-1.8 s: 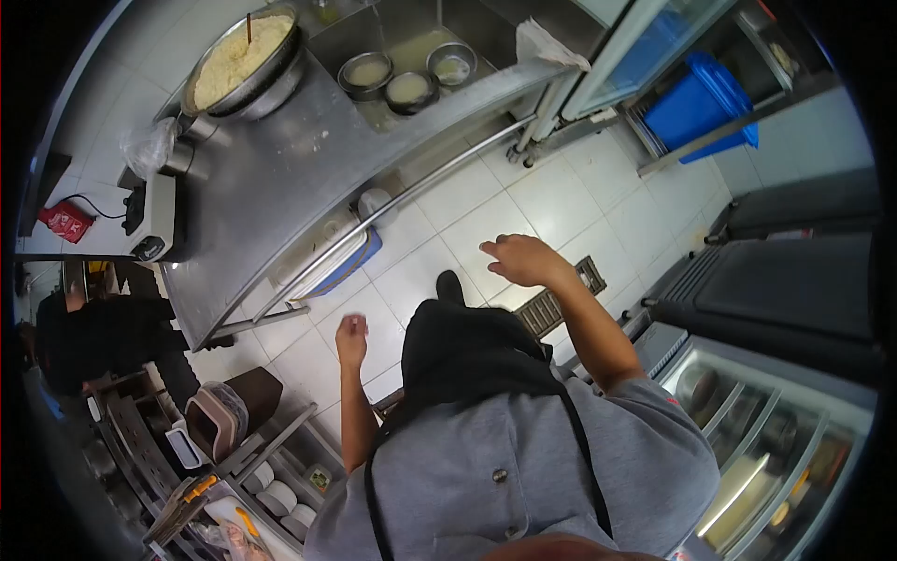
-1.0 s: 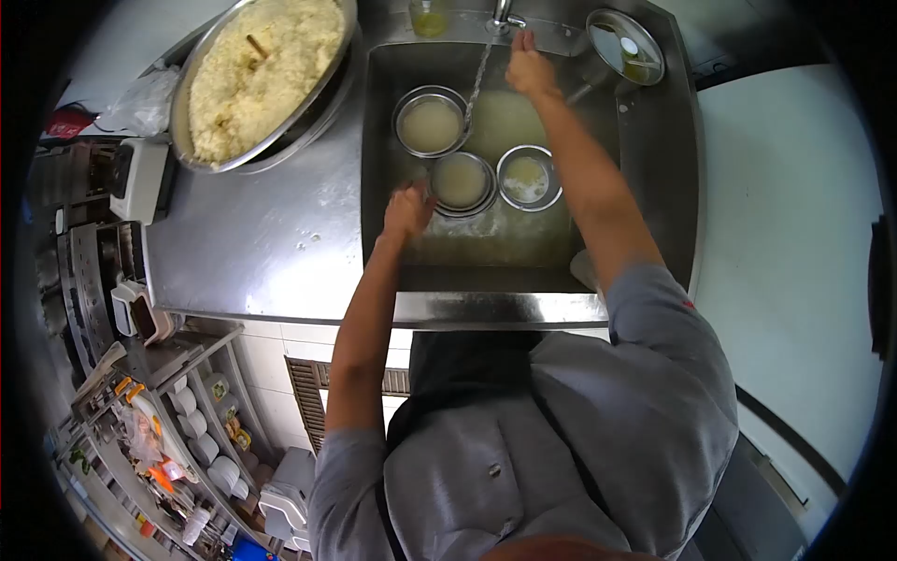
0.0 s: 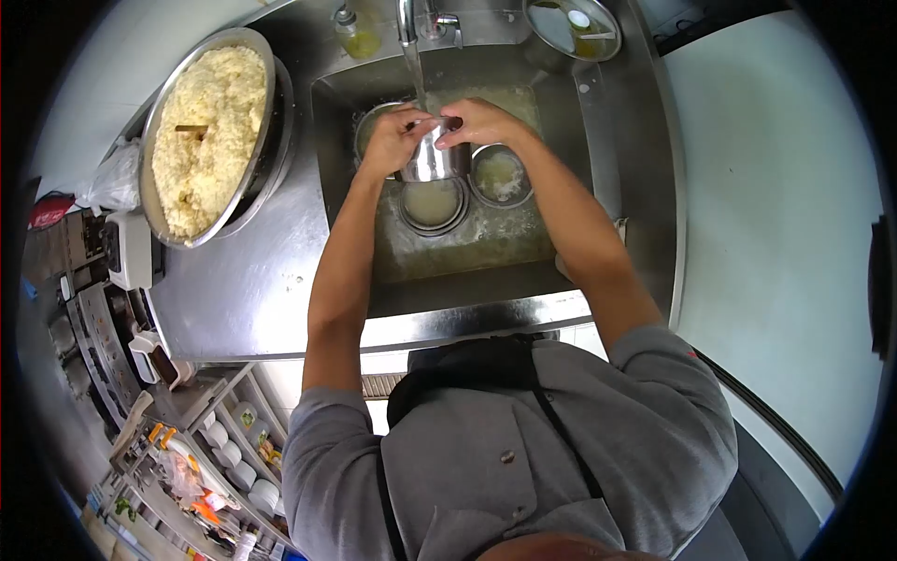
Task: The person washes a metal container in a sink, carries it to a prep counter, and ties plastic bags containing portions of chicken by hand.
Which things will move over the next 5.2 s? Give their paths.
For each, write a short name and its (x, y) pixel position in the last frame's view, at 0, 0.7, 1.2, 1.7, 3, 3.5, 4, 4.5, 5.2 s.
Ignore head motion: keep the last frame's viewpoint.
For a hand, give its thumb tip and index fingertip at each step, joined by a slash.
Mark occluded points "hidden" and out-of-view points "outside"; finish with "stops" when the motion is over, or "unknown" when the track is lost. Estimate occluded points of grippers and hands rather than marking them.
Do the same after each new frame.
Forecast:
round steel container: (433, 150) (442, 146) (447, 149) (436, 143) (412, 145) (441, 131) (443, 127) (436, 167) (448, 181)
left hand: (431, 123)/(431, 123) (440, 135)/(440, 130) (428, 136)/(424, 129) (419, 162)/(418, 154) (392, 162)/(372, 143) (419, 156)/(406, 145) (418, 141)/(407, 139) (409, 169)/(390, 147) (411, 140)/(422, 148)
right hand: (438, 138)/(440, 119) (471, 172)/(473, 174) (473, 181)/(470, 177) (467, 170)/(463, 166) (435, 178)/(431, 168) (467, 157)/(470, 155) (450, 171)/(448, 161) (439, 173)/(434, 162) (455, 133)/(454, 147)

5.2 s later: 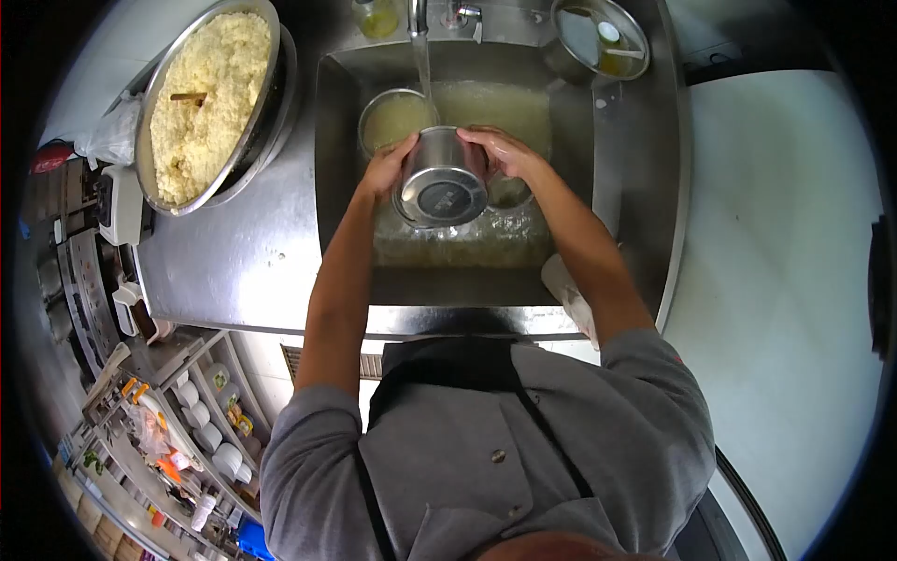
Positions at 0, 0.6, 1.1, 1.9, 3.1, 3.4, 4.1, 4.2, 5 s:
round steel container: (444, 177) (370, 198) (356, 255) (233, 421) (202, 488) stops
clear plastic bag of chicken: hidden hidden hidden hidden (160, 442) (160, 442) (155, 453) (157, 464) (186, 461)
left hand: (411, 131)/(422, 140) (345, 222)/(355, 207) (302, 290)/(320, 272) (225, 444)/(227, 432) (206, 491)/(203, 492) (202, 485)/(199, 486) (196, 492)/(193, 496) (189, 487)/(186, 491) (192, 465)/(188, 465)
right hand: (457, 131)/(455, 144) (457, 27)/(463, 29) (483, 33)/(485, 31) (229, 353)/(227, 350) (197, 452)/(195, 451) (162, 451)/(160, 449) (150, 456)/(149, 456) (154, 467)/(153, 467) (176, 467)/(174, 465)

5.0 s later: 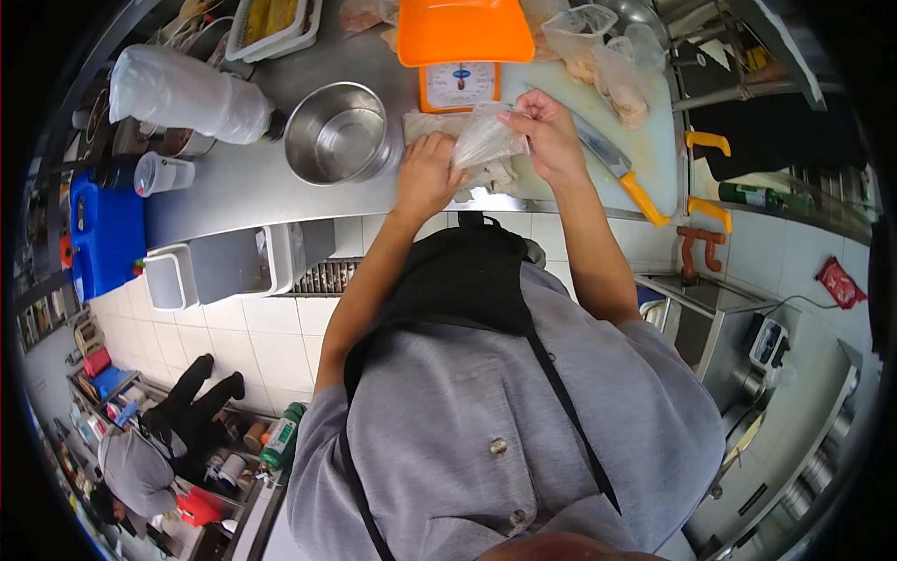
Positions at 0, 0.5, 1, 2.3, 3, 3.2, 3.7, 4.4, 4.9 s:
clear plastic bag of chicken: (479, 146) (474, 177) (486, 198) (466, 175) (532, 163) (575, 150) stops
clear plastic bag of chicken: (622, 90) (622, 90) (622, 90) (622, 90) (622, 90) (629, 89) (653, 86) (467, 139) (464, 134)
left hand: (461, 168)/(455, 142) (472, 177)/(477, 163) (460, 200)/(466, 185) (460, 153)/(451, 146) (508, 142)/(512, 139) (545, 135)/(539, 119) (551, 145)/(533, 109) (465, 158)/(457, 142) (458, 150)/(452, 130)
right hand: (500, 116)/(503, 105) (497, 163)/(497, 156) (466, 179)/(447, 188) (468, 154)/(471, 148) (532, 135)/(530, 123) (603, 80)/(603, 54) (661, 62)/(657, 58) (473, 134)/(476, 121) (472, 92)/(478, 95)

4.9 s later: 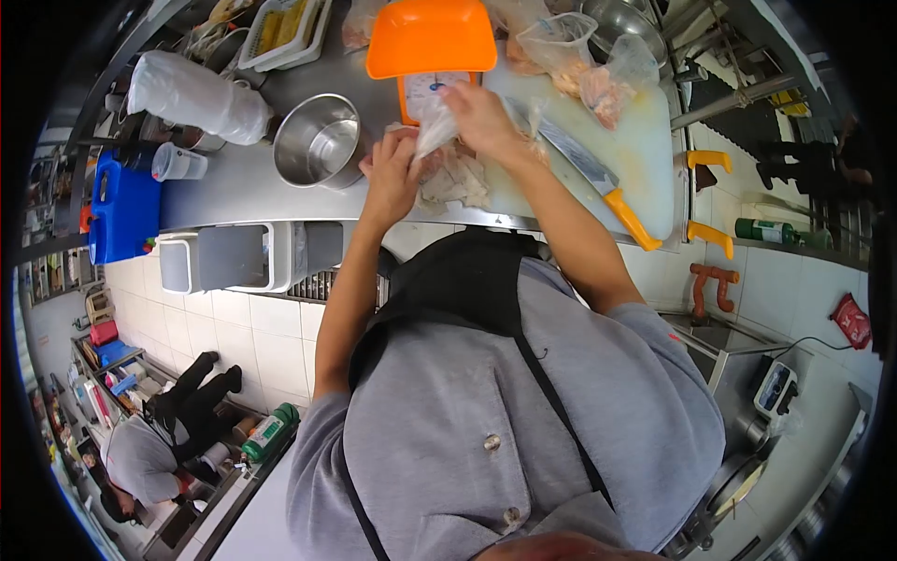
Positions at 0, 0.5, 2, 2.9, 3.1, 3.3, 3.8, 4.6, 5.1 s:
orange kitchen scale: (432, 53) (422, 60) (290, 78) stops
clear plastic bag of chicken: (428, 143) (404, 162) (464, 168) (495, 106) (461, 172) (427, 135) (429, 166) (434, 178) (461, 141)
left hand: (425, 160)/(420, 141) (394, 189)/(386, 178) (457, 167)/(455, 150) (440, 126)/(444, 106) (432, 150)/(440, 138) (411, 125)/(415, 113) (420, 145)/(423, 136) (430, 155)/(426, 139) (451, 122)/(456, 118)
right hand: (434, 101)/(445, 106) (435, 101)/(444, 73) (505, 141)/(499, 140) (464, 132)/(455, 144) (447, 116)/(438, 124) (429, 117)/(424, 107) (427, 158)/(435, 150) (441, 154)/(440, 143) (471, 120)/(468, 109)

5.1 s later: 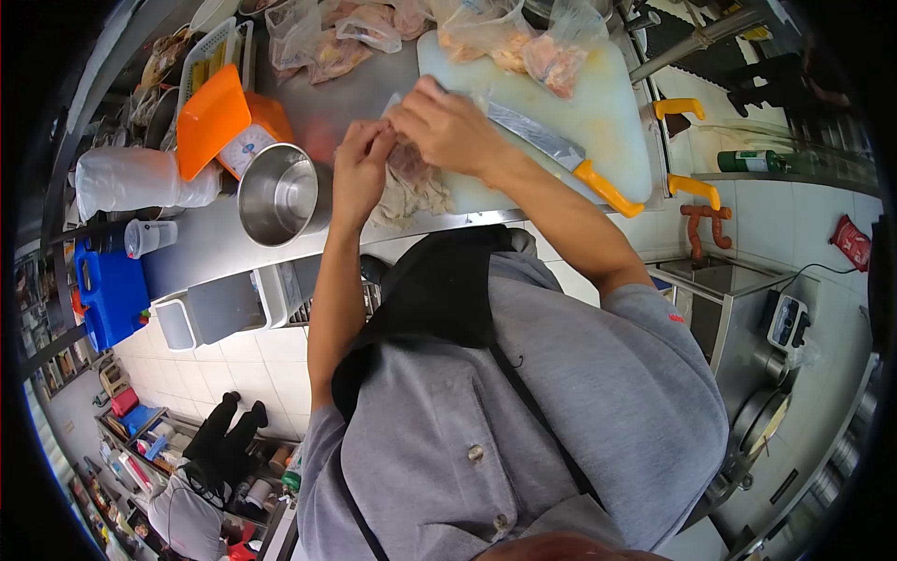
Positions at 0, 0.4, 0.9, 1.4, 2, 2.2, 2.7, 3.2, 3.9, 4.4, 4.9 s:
clear plastic bag of chicken: (405, 157) (457, 105) (442, 101) stops
clear plastic bag of chicken: (559, 58) (559, 58) (558, 59) (469, 63) (399, 173) (408, 182) (410, 166) (405, 164) (401, 183) (398, 180) (367, 166)
left hand: (392, 137)/(396, 131) (453, 86)/(452, 69) (412, 91)/(393, 67) (467, 99)/(428, 53) (405, 173)/(393, 155) (403, 171)/(388, 156) (405, 166)/(387, 161) (396, 164)/(388, 149) (386, 171)/(383, 155) (351, 178)/(352, 168) (352, 161)/(352, 152)
right hand: (409, 133)/(403, 122) (483, 38)/(491, 31) (571, 17)/(585, 20) (460, 41)/(464, 28) (359, 156)/(378, 147) (368, 119)/(387, 128) (363, 104)/(387, 113) (380, 99)/(371, 98) (429, 165)/(426, 155) (376, 169)/(364, 171) (358, 147)/(343, 144)

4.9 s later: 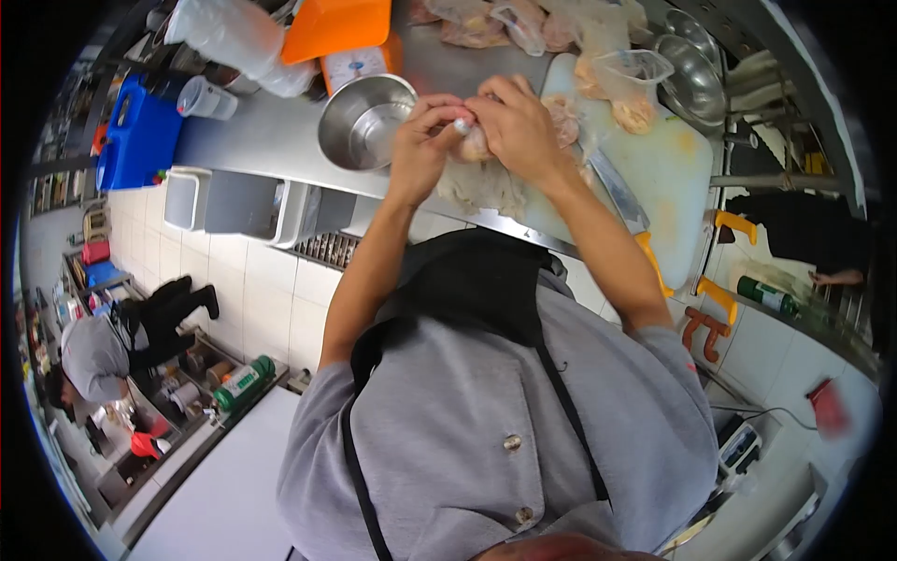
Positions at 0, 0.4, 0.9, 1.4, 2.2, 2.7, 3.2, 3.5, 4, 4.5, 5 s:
clear plastic bag of chicken: (472, 142) (459, 154) (458, 148) (474, 160) (477, 164) (487, 162) (493, 174) (521, 156) (601, 120) (633, 121) (633, 121)
clear plastic bag of chicken: (631, 93) (631, 93) (631, 93) (631, 93) (631, 93) (631, 93) (631, 93) (631, 93) (631, 93) (641, 78) (501, 157)
left hand: (469, 131)/(473, 123) (460, 150)/(463, 137) (458, 145)/(464, 139) (467, 143)/(475, 140) (474, 148)/(474, 143) (479, 148)/(475, 139) (486, 147)/(491, 145) (515, 141)/(521, 129) (509, 149)/(513, 132) (495, 141)/(492, 120) (499, 153)/(492, 125)
right hand: (482, 122)/(470, 111) (470, 153)/(462, 137) (463, 151)/(470, 141) (474, 147)/(483, 138) (483, 148)/(485, 139) (490, 148)/(493, 139) (495, 158)/(502, 147) (529, 134)/(535, 123) (623, 112)/(633, 116) (651, 58)/(651, 45) (493, 88)/(498, 89)

